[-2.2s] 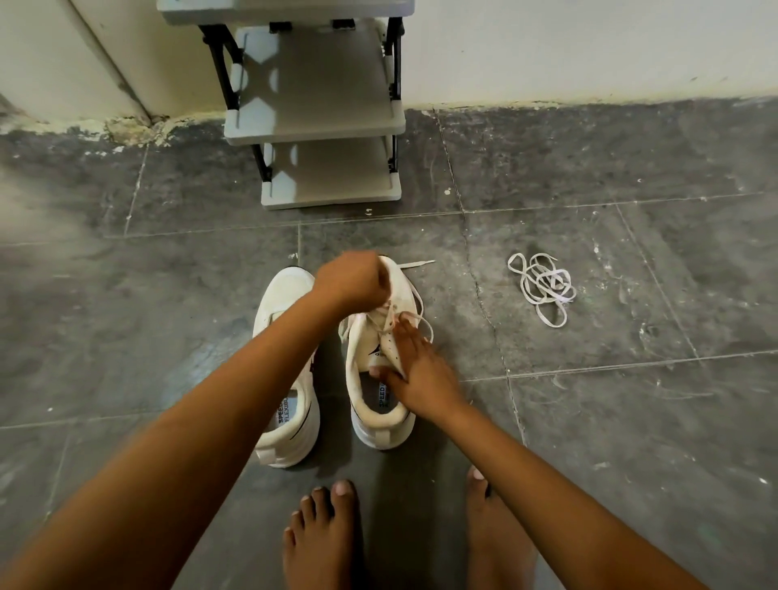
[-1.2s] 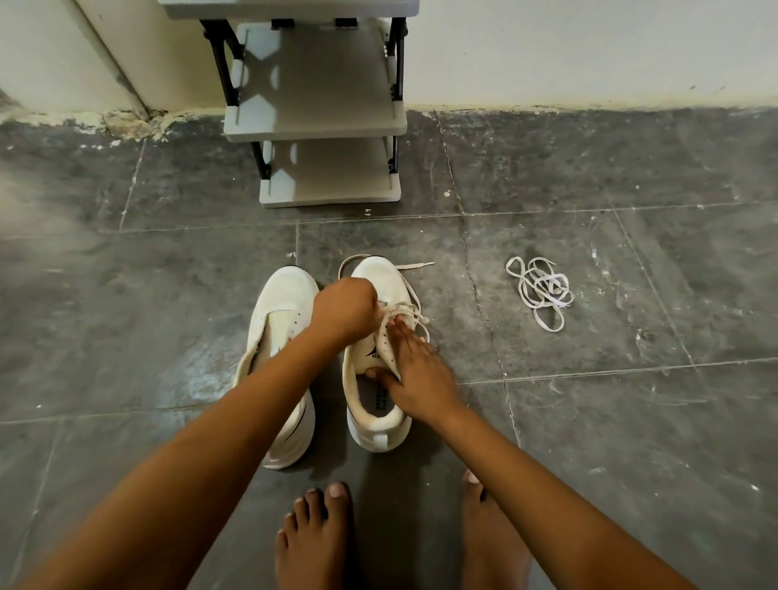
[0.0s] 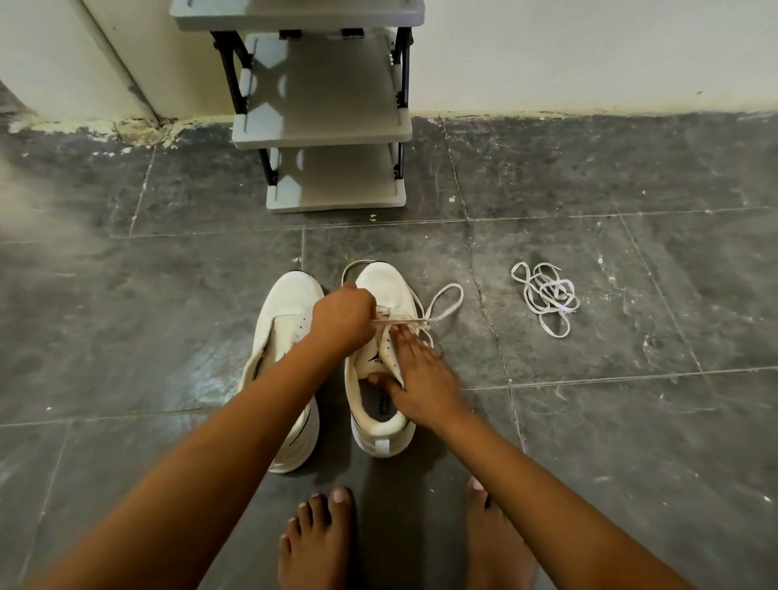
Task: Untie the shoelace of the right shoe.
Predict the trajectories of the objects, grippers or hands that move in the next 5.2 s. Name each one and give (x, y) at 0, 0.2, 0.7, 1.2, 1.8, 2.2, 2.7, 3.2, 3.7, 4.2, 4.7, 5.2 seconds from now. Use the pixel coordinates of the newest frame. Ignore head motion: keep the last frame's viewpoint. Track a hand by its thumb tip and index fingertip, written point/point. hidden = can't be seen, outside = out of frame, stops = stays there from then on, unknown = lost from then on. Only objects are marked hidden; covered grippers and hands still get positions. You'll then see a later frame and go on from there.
white shoelace: (421, 319) (423, 316) (422, 316) (422, 317) (423, 317) (417, 304) (408, 291) (388, 282) (374, 280) (378, 283) (388, 289) (383, 291)
left hand: (367, 320)/(368, 314) (395, 321)/(392, 319) (363, 312)/(366, 308) (382, 313)/(379, 320) (362, 311)/(366, 308) (352, 258)/(348, 252) (356, 342)/(355, 332) (354, 337)/(356, 333) (355, 338)/(352, 341) (358, 338)/(356, 339) (360, 340)/(354, 339) (364, 335)/(361, 335)
right hand: (370, 368)/(394, 317) (374, 367)/(395, 318) (371, 368)/(394, 318) (377, 367)/(399, 320) (370, 368)/(393, 320) (371, 371)/(393, 319) (392, 341)/(391, 312) (393, 314)/(394, 311) (385, 308)/(385, 304) (392, 319)/(394, 313) (384, 330)/(393, 317) (370, 271)/(367, 270)

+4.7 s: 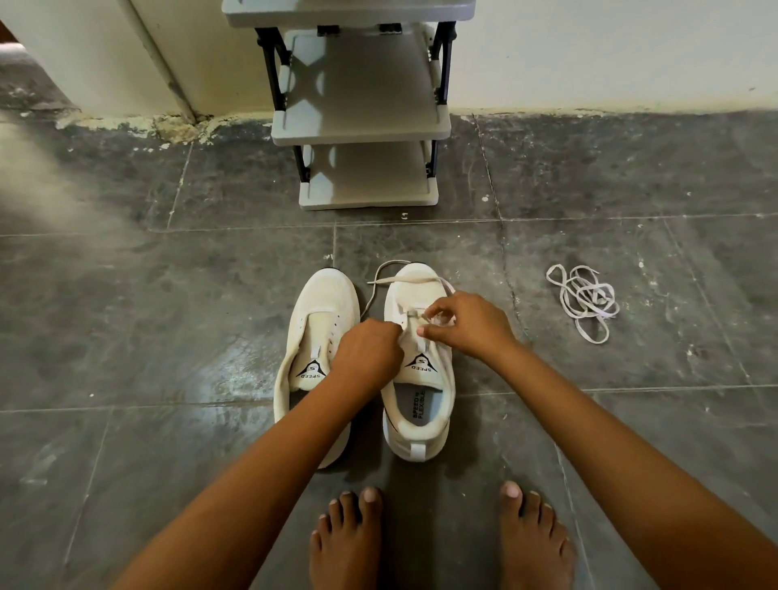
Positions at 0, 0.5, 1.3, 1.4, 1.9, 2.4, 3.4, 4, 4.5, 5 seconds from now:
white shoelace: (423, 288) (422, 290) (423, 316) (413, 315) (420, 273) (398, 293) (393, 265) (423, 280) (444, 285) (444, 285)
left hand: (394, 339)/(388, 338) (398, 334)/(394, 334) (406, 337)/(400, 339) (405, 337)/(399, 339) (412, 338)/(401, 339) (418, 340)/(400, 343) (420, 338)/(403, 343) (418, 339)/(407, 322) (416, 316)/(411, 311) (427, 316)/(408, 318)
right hand: (418, 330)/(427, 317) (410, 270)/(407, 269) (398, 256)/(396, 266) (424, 291)/(421, 297) (410, 248)/(404, 260) (419, 305)/(426, 306) (402, 223)/(399, 230) (426, 340)/(437, 300) (407, 372)/(439, 309) (406, 370)/(438, 316)

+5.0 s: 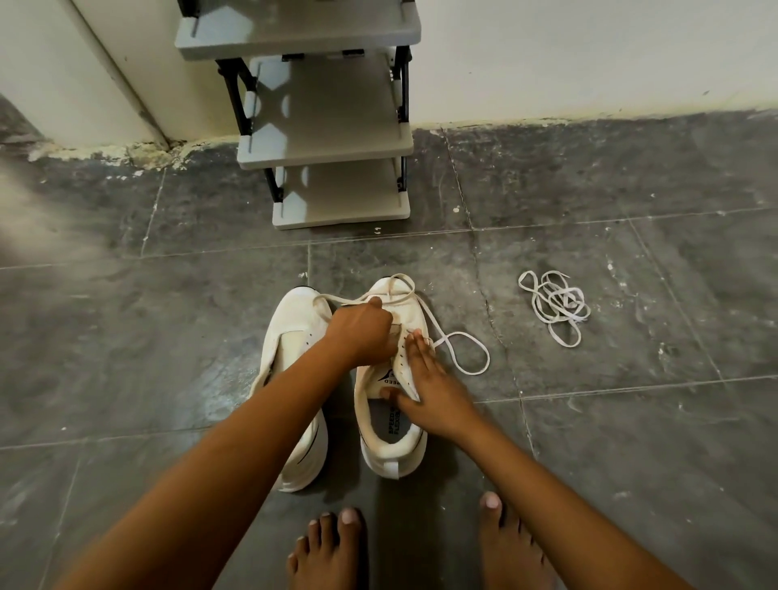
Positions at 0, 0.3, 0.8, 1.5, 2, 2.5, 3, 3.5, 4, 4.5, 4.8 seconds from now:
white shoelace: (413, 298) (415, 307) (417, 321) (420, 317) (423, 321) (422, 321) (422, 321) (422, 324) (420, 316) (423, 321) (429, 319)
left hand: (398, 329)/(381, 332) (396, 329)/(399, 336) (397, 315)/(399, 329) (393, 324)/(382, 342) (381, 329)/(381, 320) (375, 323)/(377, 322) (406, 309)/(408, 316) (375, 320)/(374, 320) (393, 317)/(395, 304) (382, 320)/(378, 324) (406, 268)/(398, 270)

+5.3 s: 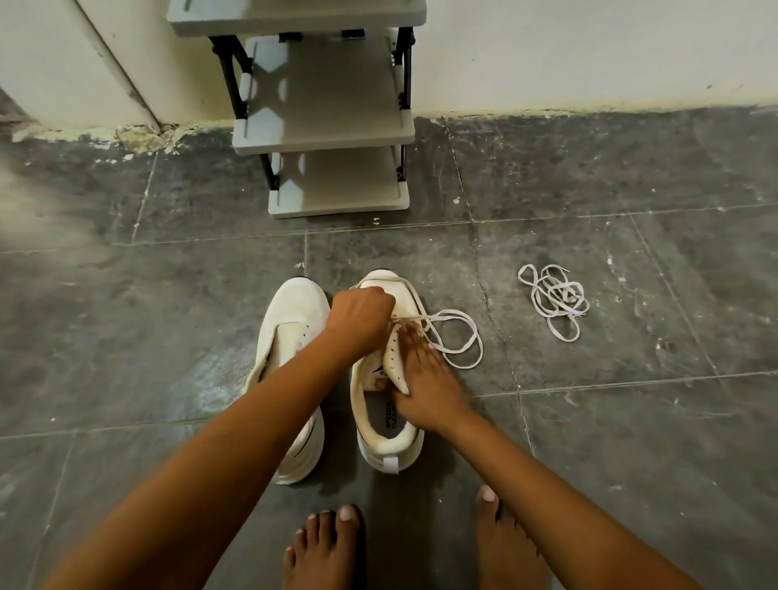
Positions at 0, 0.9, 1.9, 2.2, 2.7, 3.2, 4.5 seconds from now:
white shoelace: (435, 322) (444, 318) (442, 319) (424, 308) (418, 298) (416, 285) (427, 333)
left hand: (383, 312)/(379, 310) (417, 305)/(409, 309) (424, 328)/(426, 334) (361, 298)/(351, 273) (375, 347)/(371, 331) (373, 347)/(368, 341) (373, 345)/(367, 345)
right hand: (381, 378)/(403, 320) (379, 375)/(406, 320) (383, 380)/(399, 323) (377, 376)/(404, 320) (414, 321)/(418, 323) (437, 206)/(439, 217) (430, 281)/(439, 291)

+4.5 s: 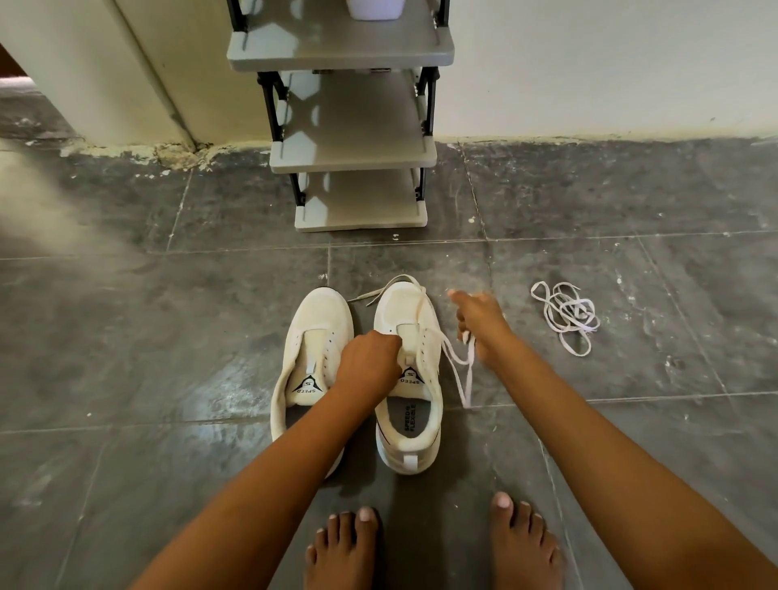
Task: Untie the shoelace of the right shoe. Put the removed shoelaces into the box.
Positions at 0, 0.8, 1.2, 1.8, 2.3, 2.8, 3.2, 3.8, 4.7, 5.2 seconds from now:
white shoelace: (446, 343) (443, 343) (433, 332) (435, 319) (431, 325) (439, 290) (435, 323) (466, 257) (596, 285) (561, 294)
left hand: (394, 352)/(389, 353) (397, 353)/(392, 349) (394, 352)/(392, 349) (392, 352)/(391, 350) (393, 354)/(392, 347) (391, 354)/(391, 351) (392, 354)/(392, 349) (398, 355)/(395, 349) (517, 312)/(519, 311) (494, 307)/(498, 305)
right hand: (449, 293)/(458, 303) (444, 345)/(442, 359) (431, 342)/(437, 339) (434, 261)/(443, 280) (418, 327)/(431, 324) (431, 267)/(427, 276) (428, 326)/(435, 321) (470, 243)/(464, 241) (595, 283)/(602, 282) (558, 287)/(579, 270)

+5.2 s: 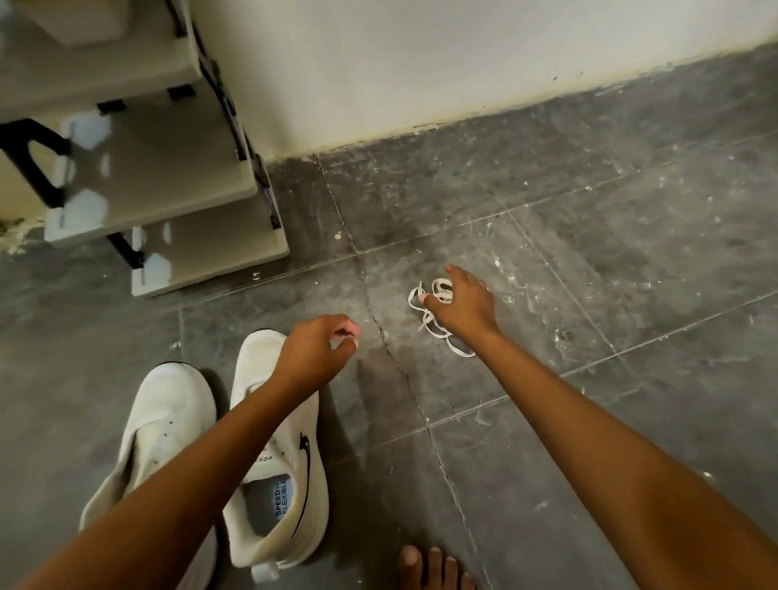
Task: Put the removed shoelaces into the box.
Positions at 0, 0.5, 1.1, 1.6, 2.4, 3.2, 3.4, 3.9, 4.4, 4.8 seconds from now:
small white plastic box: (80, 22) (80, 22) (80, 22) (87, 7) (342, 379) (358, 382) (335, 401) (337, 403) (343, 402) (361, 377)
translucent orange box lid: outside outside outside outside (339, 353) (340, 353) (307, 387) (308, 391) (313, 394) (307, 367)
left hand: (354, 336)/(360, 331) (95, 217)/(111, 205) (38, 39)/outside (47, 15)/outside (292, 428)/(287, 378) (335, 413)/(335, 342) (321, 380)/(330, 294) (328, 337)/(337, 313) (326, 337)/(341, 312) (289, 323)/(301, 300)
right hand: (423, 292)/(445, 267) (229, 202)/(237, 150) (131, 99)/(132, 20) (155, 135)/(141, 55) (387, 329)/(335, 332) (369, 319)/(341, 340) (340, 335)/(318, 359) (345, 341)/(321, 367) (346, 342)/(331, 371) (396, 333)/(356, 346)

